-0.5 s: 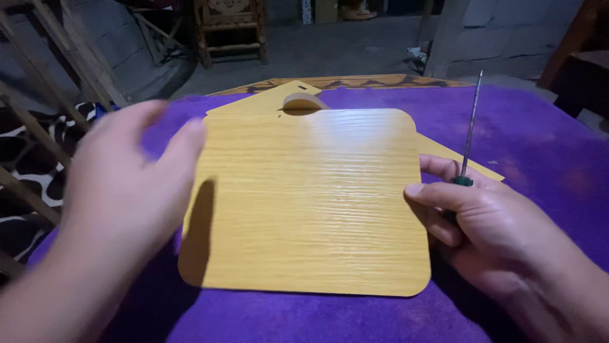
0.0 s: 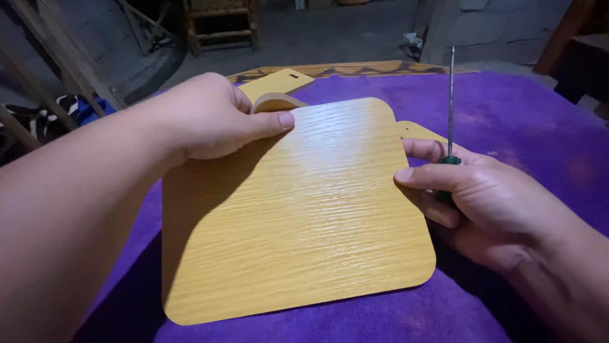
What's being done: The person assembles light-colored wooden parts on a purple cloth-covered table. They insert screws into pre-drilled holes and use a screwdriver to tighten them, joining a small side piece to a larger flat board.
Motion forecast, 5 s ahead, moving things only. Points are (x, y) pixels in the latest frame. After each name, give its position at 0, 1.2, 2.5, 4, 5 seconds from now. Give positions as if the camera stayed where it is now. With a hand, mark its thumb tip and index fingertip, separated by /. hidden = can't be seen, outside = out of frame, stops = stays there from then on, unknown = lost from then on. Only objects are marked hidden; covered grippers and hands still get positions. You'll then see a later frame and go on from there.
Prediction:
large wooden board with attached side piece: (300, 214) (292, 191) (298, 198) (276, 189) (279, 186)
green-handled screwdriver: (450, 152) (463, 153) (446, 135) (408, 133) (393, 145)
left hand: (296, 125)/(254, 141) (214, 149)/(229, 135) (216, 167)/(190, 138) (353, 243)/(319, 200) (350, 248)/(315, 197)
right hand: (401, 174)/(392, 156) (428, 139)/(405, 134) (403, 134)/(403, 143) (397, 158)/(397, 152) (394, 159)/(389, 147)

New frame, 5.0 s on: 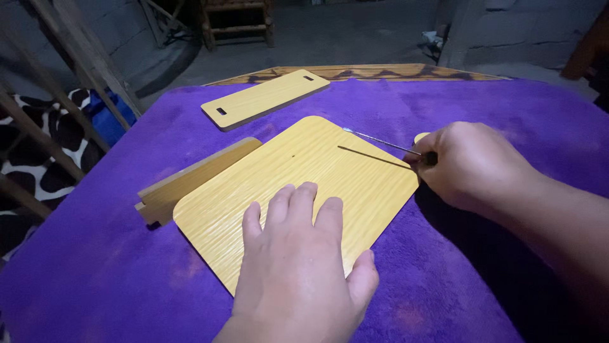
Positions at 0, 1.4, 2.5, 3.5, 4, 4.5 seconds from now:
narrow wooden side piece with rounded end: (422, 139) (506, 208) (377, 226) (400, 188) (410, 210) (398, 221)
green-handled screwdriver: (417, 153) (474, 146) (446, 111) (458, 135) (462, 141) (450, 146)
small metal screw: hidden (446, 176) (421, 126) (402, 131) (394, 136) (387, 141)
left hand: (365, 263)/(330, 206) (443, 178)/(437, 191) (352, 174)/(393, 194) (410, 182)/(402, 152) (426, 197)/(410, 144) (403, 197)/(415, 167)
right hand: (416, 169)/(412, 155) (452, 173)/(460, 181) (419, 136)/(414, 125) (419, 134)/(417, 142) (421, 133)/(404, 145) (415, 146)/(410, 156)

